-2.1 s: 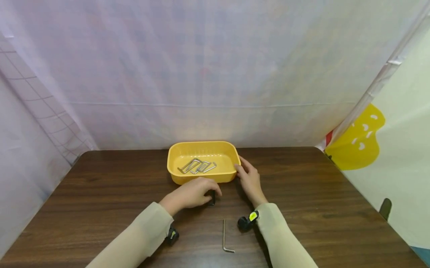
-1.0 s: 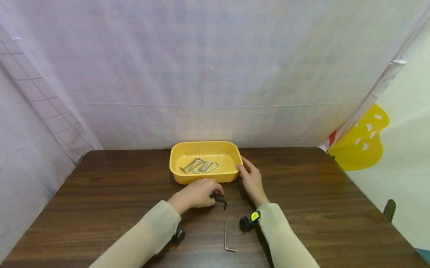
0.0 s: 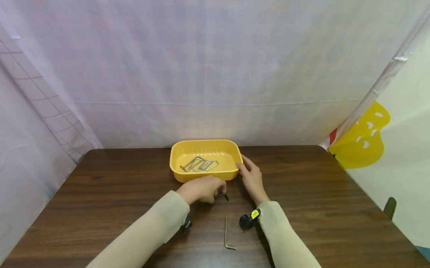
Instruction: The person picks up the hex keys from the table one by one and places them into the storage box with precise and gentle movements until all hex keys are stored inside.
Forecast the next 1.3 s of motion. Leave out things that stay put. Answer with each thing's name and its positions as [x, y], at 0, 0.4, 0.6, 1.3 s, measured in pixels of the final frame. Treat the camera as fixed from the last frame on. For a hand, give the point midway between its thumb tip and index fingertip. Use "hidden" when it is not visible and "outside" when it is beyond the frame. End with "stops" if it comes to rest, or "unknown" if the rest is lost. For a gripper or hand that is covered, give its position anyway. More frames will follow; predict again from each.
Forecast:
black hex key: [220, 195] [220, 194] [220, 193] [211, 168]
left hand: [223, 195] [224, 195] [225, 193] [215, 171]

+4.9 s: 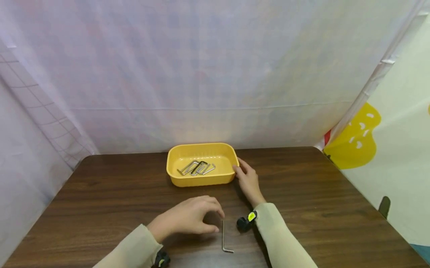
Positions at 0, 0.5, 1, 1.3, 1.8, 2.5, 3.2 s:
silver hex key: [223, 239] [223, 239] [224, 239] [223, 233] [215, 223] [213, 219] [212, 211]
left hand: [227, 221] [232, 238] [234, 241] [229, 230] [221, 219] [219, 216] [216, 208]

